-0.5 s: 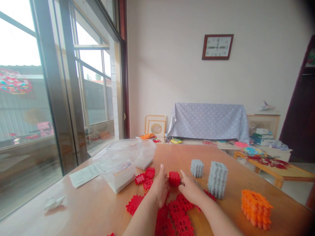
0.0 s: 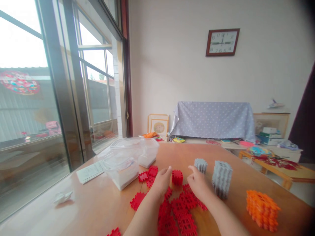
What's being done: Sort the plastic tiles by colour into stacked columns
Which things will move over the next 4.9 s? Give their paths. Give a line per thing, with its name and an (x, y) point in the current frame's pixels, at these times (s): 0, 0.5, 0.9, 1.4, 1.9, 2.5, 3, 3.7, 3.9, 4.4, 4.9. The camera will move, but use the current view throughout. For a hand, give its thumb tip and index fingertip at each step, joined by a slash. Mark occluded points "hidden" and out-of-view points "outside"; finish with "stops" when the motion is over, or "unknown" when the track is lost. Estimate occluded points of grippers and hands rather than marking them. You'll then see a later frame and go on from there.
small solid red tile: hidden hidden hidden hidden (166, 167) (174, 171) (173, 169) (175, 168) (178, 168) (178, 172) (178, 172)
left hand: (173, 167)/(173, 174) (151, 176)/(151, 176) (146, 179)/(147, 177) (145, 180)/(147, 177) (162, 169)/(160, 165) (171, 171)/(169, 169) (170, 172)/(168, 171) (169, 169)/(168, 170) (167, 168)/(168, 169) (166, 165)/(171, 170) (165, 164)/(171, 169)
right hand: (191, 177)/(188, 167) (187, 177)/(184, 171) (186, 176)/(184, 171) (187, 175)/(184, 171) (179, 177)/(178, 165) (176, 179)/(175, 165) (179, 175)/(177, 170) (183, 172)/(181, 173) (185, 172)/(183, 174) (184, 175)/(182, 176) (189, 177)/(186, 180)

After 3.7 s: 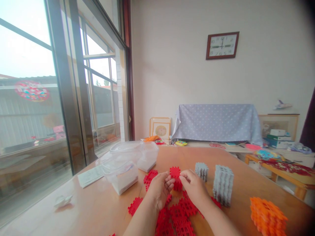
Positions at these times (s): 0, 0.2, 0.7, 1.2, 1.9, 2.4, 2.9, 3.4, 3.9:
left hand: (168, 174)/(167, 174) (166, 172)/(167, 174) (165, 169)/(170, 174) (164, 168)/(171, 173) (156, 177)/(157, 175) (152, 183)/(150, 183) (156, 182)/(152, 181) (145, 180)/(149, 179) (156, 186)/(155, 185)
right hand: (182, 177)/(180, 178) (184, 177)/(182, 179) (184, 180)/(182, 181) (189, 182)/(186, 185) (189, 182)/(186, 184) (189, 180)/(186, 185) stops

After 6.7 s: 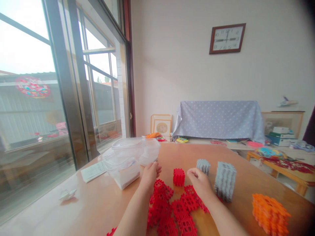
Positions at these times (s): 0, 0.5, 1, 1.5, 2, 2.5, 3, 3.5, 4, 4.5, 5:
small solid red tile: hidden (156, 170) (158, 173) (163, 176) (162, 175) (162, 166) (165, 165) (167, 167) (172, 168) (173, 167) (179, 168)
red lattice tile: hidden hidden hidden hidden hidden (161, 176) (167, 185) (168, 192) stops
left hand: (157, 162)/(159, 165) (158, 176)/(158, 173) (155, 177)/(156, 166) (162, 177)/(159, 170) (163, 174)/(160, 172) (161, 164)/(158, 166) (163, 164)/(160, 165) (165, 166)/(164, 162) (170, 170)/(167, 168) (171, 169)/(167, 168) (169, 165)/(169, 166)
right hand: (189, 173)/(187, 174) (189, 172)/(188, 176) (190, 171)/(188, 176) (190, 170)/(188, 175) (178, 187)/(182, 196) (174, 188)/(176, 197) (170, 183)/(173, 192) (171, 187)/(174, 195) (175, 176)/(177, 169) (180, 173)/(178, 173) (185, 172)/(185, 174)

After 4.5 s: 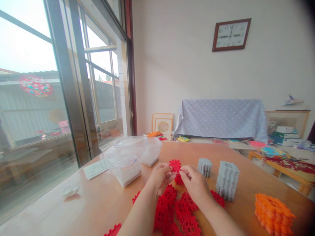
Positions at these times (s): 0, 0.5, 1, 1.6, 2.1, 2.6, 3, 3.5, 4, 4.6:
small solid red tile: (175, 166) (181, 167) (180, 169) (180, 169) (180, 169) (180, 169) (180, 169) (180, 169) (180, 169) hidden
small solid red tile: hidden hidden hidden hidden hidden hidden hidden hidden (151, 182) (177, 174)
left hand: (173, 168)/(169, 167) (171, 164)/(171, 165) (172, 163)/(175, 166) (172, 162)/(175, 165) (170, 159)/(173, 164) (154, 152)/(157, 157) (146, 150)/(149, 154) (145, 151)/(147, 154) (147, 150)/(149, 154) (174, 170)/(171, 173)
right hand: (182, 172)/(180, 172) (187, 171)/(187, 173) (187, 173)/(186, 174) (187, 174)/(186, 175) (190, 170)/(189, 171) (178, 180)/(176, 183) (159, 192)/(158, 193) (137, 208)/(137, 199) (146, 188)/(145, 179) (172, 173)/(173, 166)

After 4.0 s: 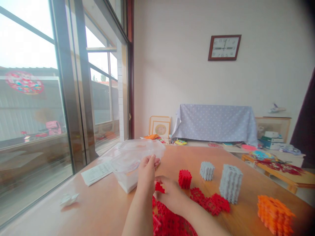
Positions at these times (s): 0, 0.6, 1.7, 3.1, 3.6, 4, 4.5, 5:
small solid red tile: (159, 187) (184, 177) (178, 172) (185, 172) stops
red lattice tile: hidden hidden hidden hidden (178, 196) (178, 196) (180, 193) (181, 189)
left hand: (156, 154)/(157, 158) (183, 173)/(179, 177) (174, 168)/(171, 171) (177, 167)/(180, 171) (169, 162)/(174, 169) (178, 176)/(174, 176) (182, 202)/(181, 195) (184, 188)/(185, 187)
right hand: (156, 193)/(153, 184) (180, 177)/(180, 169) (187, 175)/(186, 177) (192, 176)/(191, 177) (198, 169)/(197, 171) (197, 169)/(196, 174) (199, 175)/(197, 181) (196, 181)/(192, 183)

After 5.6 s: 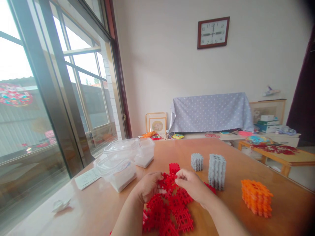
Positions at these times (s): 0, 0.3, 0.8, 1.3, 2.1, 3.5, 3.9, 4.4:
stack of small red tiles: (174, 170) (174, 170) (174, 170) (174, 170) (174, 172) (177, 164) stops
red lattice tile: (170, 182) (175, 196) (171, 203) (171, 203) hidden hidden hidden hidden
left hand: (165, 179)/(169, 179) (161, 180)/(165, 181) (158, 186)/(160, 181) (165, 183)/(160, 169) (172, 184)/(166, 158) (178, 174)/(169, 153) (179, 174)/(170, 153) (181, 172)/(177, 157)
right hand: (177, 180)/(177, 181) (178, 190)/(176, 192) (190, 166)/(191, 171) (196, 162)/(195, 163) stops

